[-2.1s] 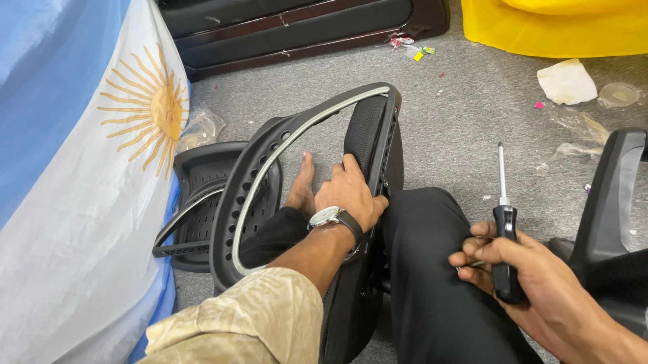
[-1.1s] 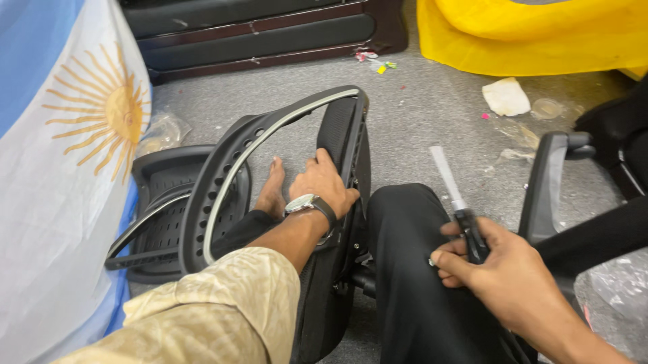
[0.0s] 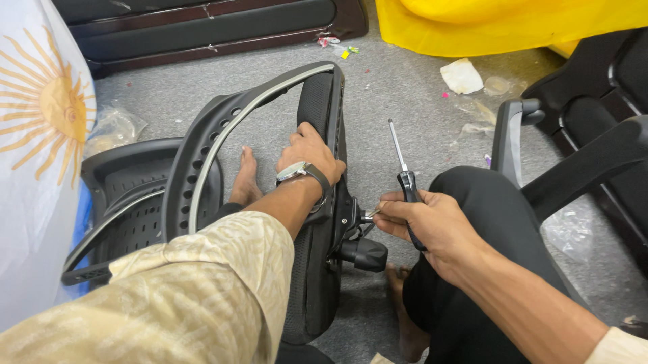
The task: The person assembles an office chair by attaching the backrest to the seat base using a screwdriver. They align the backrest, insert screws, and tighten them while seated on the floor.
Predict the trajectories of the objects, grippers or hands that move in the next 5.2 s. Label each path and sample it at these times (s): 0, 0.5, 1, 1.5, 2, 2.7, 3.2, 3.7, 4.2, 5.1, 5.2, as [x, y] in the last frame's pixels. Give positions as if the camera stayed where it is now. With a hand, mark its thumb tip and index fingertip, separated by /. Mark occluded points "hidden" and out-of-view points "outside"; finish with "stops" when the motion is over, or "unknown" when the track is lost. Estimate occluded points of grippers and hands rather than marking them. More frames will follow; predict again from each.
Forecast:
black-handled screwdriver: [407, 182] [384, 189] [354, 188] [344, 184] [356, 188] [358, 188] [356, 191] [356, 190] [360, 193] [415, 204] [403, 200]
silver screw: [373, 212] [352, 197] [331, 212] [330, 210] [330, 209] [329, 208] stops
left hand: [340, 165]/[302, 134] [337, 171]/[302, 140] [338, 169]/[298, 139] [339, 170]/[301, 136] [342, 169]/[303, 137] [343, 169]/[304, 134] [344, 175]/[304, 135] [336, 187]/[293, 125] [329, 185]/[288, 124] stops
right hand: [384, 202]/[382, 203] [362, 203]/[355, 208] [338, 214]/[338, 218] [333, 212]/[333, 217] [338, 210]/[333, 211] [332, 209]/[332, 211] [332, 209]/[338, 207] [329, 208]/[335, 215] [342, 208]/[346, 223] [425, 213]/[421, 196] [413, 210]/[411, 194]

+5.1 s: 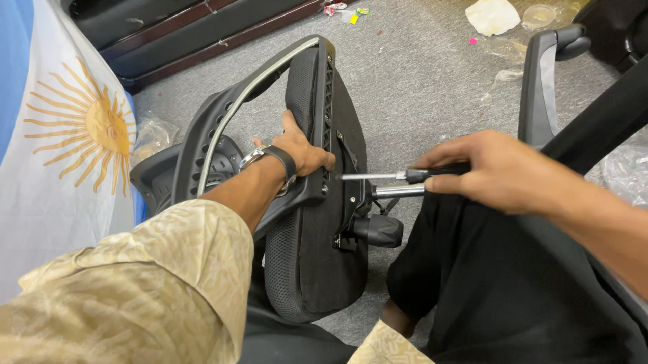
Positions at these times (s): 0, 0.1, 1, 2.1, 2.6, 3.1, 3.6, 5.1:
black-handled screwdriver: [413, 176] [400, 174] [420, 185] [398, 185] [394, 188] stops
right hand: [423, 184]/[420, 166] [411, 183]/[409, 166] [430, 190]/[428, 181] [404, 193]/[400, 175] [405, 198]/[399, 175] [403, 184]/[403, 185] [402, 194]/[400, 177] [404, 203]/[407, 184]

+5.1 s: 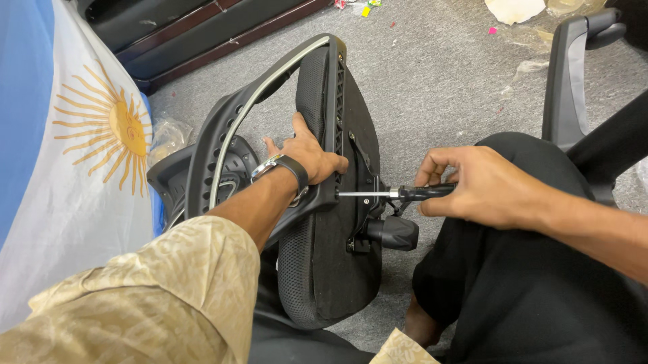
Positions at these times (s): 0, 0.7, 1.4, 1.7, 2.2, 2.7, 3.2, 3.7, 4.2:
right hand: [420, 207]/[422, 187] [417, 213]/[416, 190] [420, 211]/[419, 189] [414, 207]/[416, 197] [408, 196]/[410, 197] [416, 212]/[412, 187] [411, 195]/[425, 210] [410, 215]/[405, 191] [415, 219]/[417, 207]

